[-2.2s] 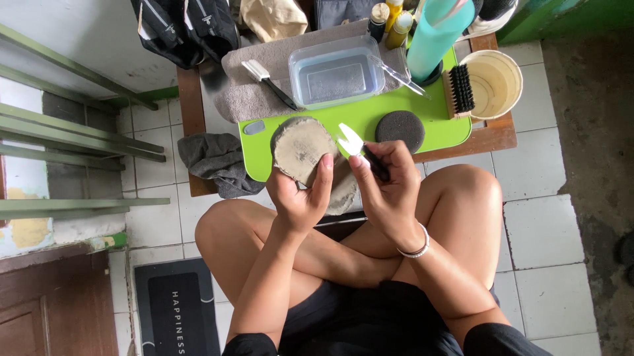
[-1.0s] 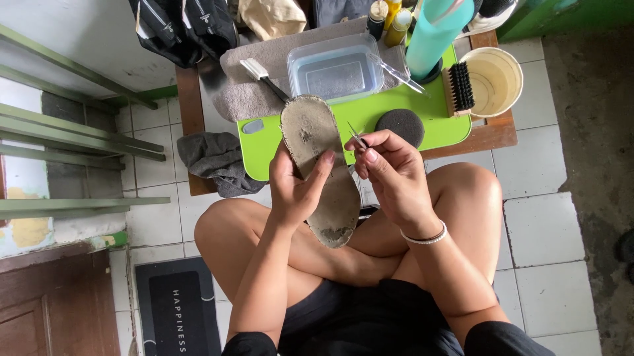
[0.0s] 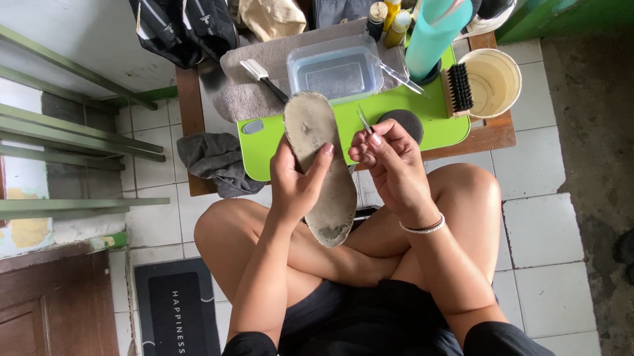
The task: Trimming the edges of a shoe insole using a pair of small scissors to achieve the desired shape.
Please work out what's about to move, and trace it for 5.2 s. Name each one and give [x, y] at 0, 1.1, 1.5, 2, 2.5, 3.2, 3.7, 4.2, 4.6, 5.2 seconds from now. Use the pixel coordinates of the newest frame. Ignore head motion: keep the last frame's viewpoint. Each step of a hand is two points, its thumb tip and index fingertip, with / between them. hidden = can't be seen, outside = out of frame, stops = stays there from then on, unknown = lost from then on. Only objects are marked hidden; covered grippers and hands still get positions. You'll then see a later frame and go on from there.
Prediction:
worn beige shoe insole: [321, 169] [307, 165] [289, 155] [294, 147] [295, 153] [293, 153] [296, 153] [294, 154] [293, 154] [306, 164]
small black-handled thread scissors: [369, 131] [394, 116] [384, 140] [353, 149] [348, 158] [344, 156] [347, 154] [343, 158] [346, 158] [365, 146]
left hand: [329, 149]/[318, 126] [311, 137]/[295, 118] [300, 132]/[269, 110] [312, 141]/[268, 115] [319, 147]/[269, 131] [314, 147]/[266, 132] [316, 145]/[276, 133] [314, 149]/[263, 135] [312, 152]/[261, 135] [326, 158]/[284, 119]
right hand: [377, 136]/[371, 134] [392, 121]/[397, 121] [368, 142]/[388, 128] [343, 153]/[343, 130] [341, 162]/[342, 151] [337, 162]/[340, 145] [344, 161]/[340, 157] [344, 163]/[337, 162] [345, 163]/[340, 162] [359, 154]/[360, 139]

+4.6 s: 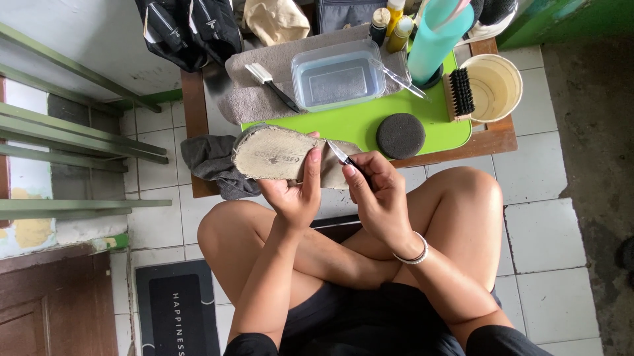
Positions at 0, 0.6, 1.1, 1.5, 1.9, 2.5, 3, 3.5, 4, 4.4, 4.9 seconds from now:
worn beige shoe insole: [297, 157] [309, 167] [326, 175] [330, 178] [328, 179] [330, 176] [332, 176] [331, 176] [334, 176] stops
small black-handled thread scissors: [349, 162] [368, 150] [368, 147] [368, 149] [363, 156] [360, 157] [378, 144] [369, 149] [367, 149] stops
left hand: [316, 156]/[265, 138] [329, 162]/[288, 123] [345, 164]/[314, 126] [348, 168]/[329, 130] [344, 169]/[330, 133] [348, 165]/[329, 128] [350, 164]/[329, 131] [348, 163]/[329, 129] [351, 163]/[334, 133] stops
right hand: [348, 167]/[343, 166] [362, 158]/[363, 143] [364, 153]/[361, 143] [364, 157]/[363, 145] [361, 162]/[362, 148] [356, 161]/[361, 145] [379, 149]/[372, 136] [365, 156]/[364, 144] [363, 157]/[363, 146] [365, 155]/[359, 148] [370, 154]/[359, 154]

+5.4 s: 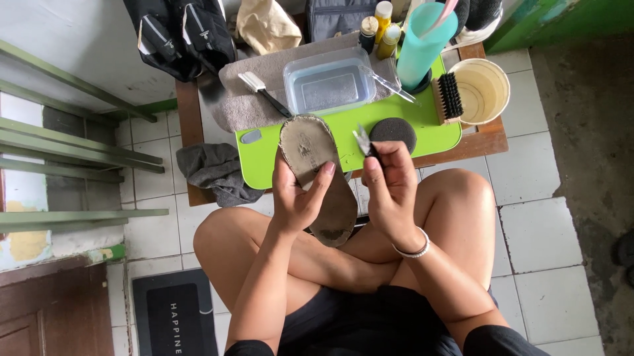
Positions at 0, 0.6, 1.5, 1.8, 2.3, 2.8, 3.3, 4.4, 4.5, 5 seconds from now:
left hand: [335, 168]/[310, 132] [336, 166]/[326, 146] [341, 163]/[333, 153] [340, 161]/[333, 151] [335, 166]/[330, 153] [337, 168]/[333, 154] [340, 167]/[331, 156] [338, 163]/[330, 153] [340, 163]/[330, 154] [344, 169]/[339, 157]

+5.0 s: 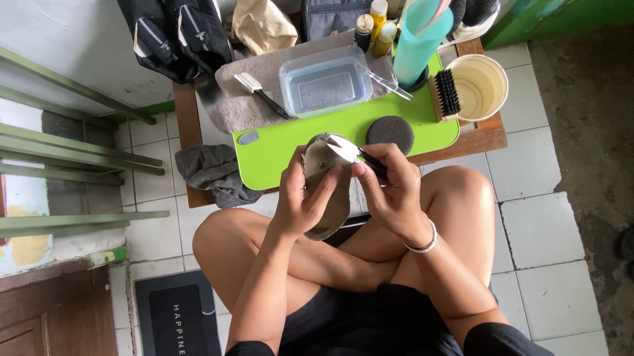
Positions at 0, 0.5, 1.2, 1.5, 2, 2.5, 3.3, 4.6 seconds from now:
small black-handled thread scissors: [359, 156] [357, 156] [367, 156] [365, 157] [362, 154] [359, 154] [371, 150] [359, 152]
right hand: [358, 161]/[357, 153] [354, 160]/[357, 149] [367, 165]/[368, 151] [367, 165]/[366, 154] [364, 160]/[365, 151] [357, 163]/[358, 153] [369, 155]/[372, 144] [358, 159]/[361, 145]

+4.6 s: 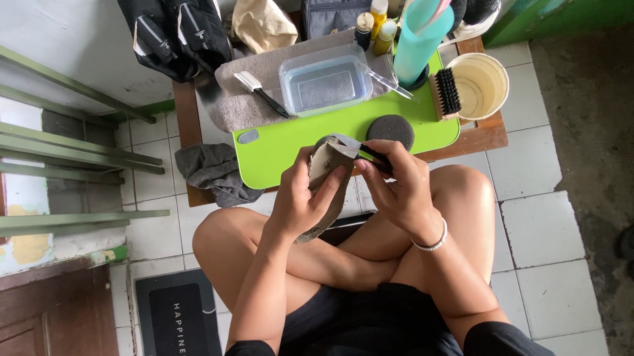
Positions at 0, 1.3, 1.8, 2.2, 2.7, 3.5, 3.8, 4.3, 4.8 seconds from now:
worn beige shoe insole: [327, 185] [325, 183] [326, 188] [328, 189] [328, 189] [335, 148] [298, 194] [215, 169] [214, 175]
small black-handled thread scissors: [361, 151] [369, 156] [363, 157] [366, 154] [375, 159] [413, 142] [422, 137] [361, 151] [352, 161]
left hand: [345, 168]/[336, 155] [341, 170]/[333, 158] [340, 175]/[337, 164] [341, 177]/[337, 168] [340, 180]/[337, 171] [349, 212]/[336, 227] [371, 201]/[366, 164] [309, 161]/[299, 134] [295, 160]/[287, 139]
right hand: [359, 159]/[362, 145] [369, 165]/[371, 152] [362, 165]/[365, 149] [368, 164]/[366, 150] [380, 162]/[373, 156] [390, 138]/[395, 150] [392, 145]/[397, 162] [370, 160]/[358, 137] [345, 169]/[353, 144]

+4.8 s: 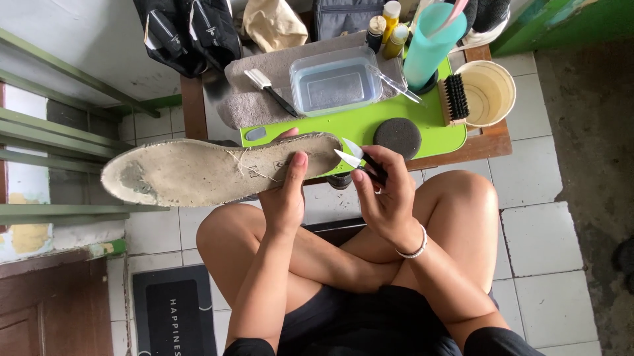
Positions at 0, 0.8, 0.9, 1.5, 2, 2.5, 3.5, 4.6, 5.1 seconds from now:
worn beige shoe insole: [224, 171] [243, 176] [243, 177] [251, 177] [247, 176] [226, 161] [236, 154] [221, 158] [229, 174]
small black-handled thread scissors: [362, 162] [366, 158] [364, 159] [367, 157] [375, 161] [367, 162] [361, 163] [362, 173] [356, 165]
left hand: [305, 159]/[297, 138] [319, 161]/[309, 141] [319, 161]/[309, 141] [325, 159]/[311, 138] [322, 166]/[308, 143] [317, 167]/[309, 156] [332, 164]/[325, 161] [316, 169]/[303, 157] [331, 165]/[316, 154]
right hand: [354, 170]/[363, 146] [360, 164]/[370, 144] [359, 165]/[369, 145] [363, 162]/[368, 147] [379, 162]/[369, 162] [362, 172]/[363, 151] [359, 169]/[357, 151] [360, 181]/[361, 162] [353, 176]/[354, 158]

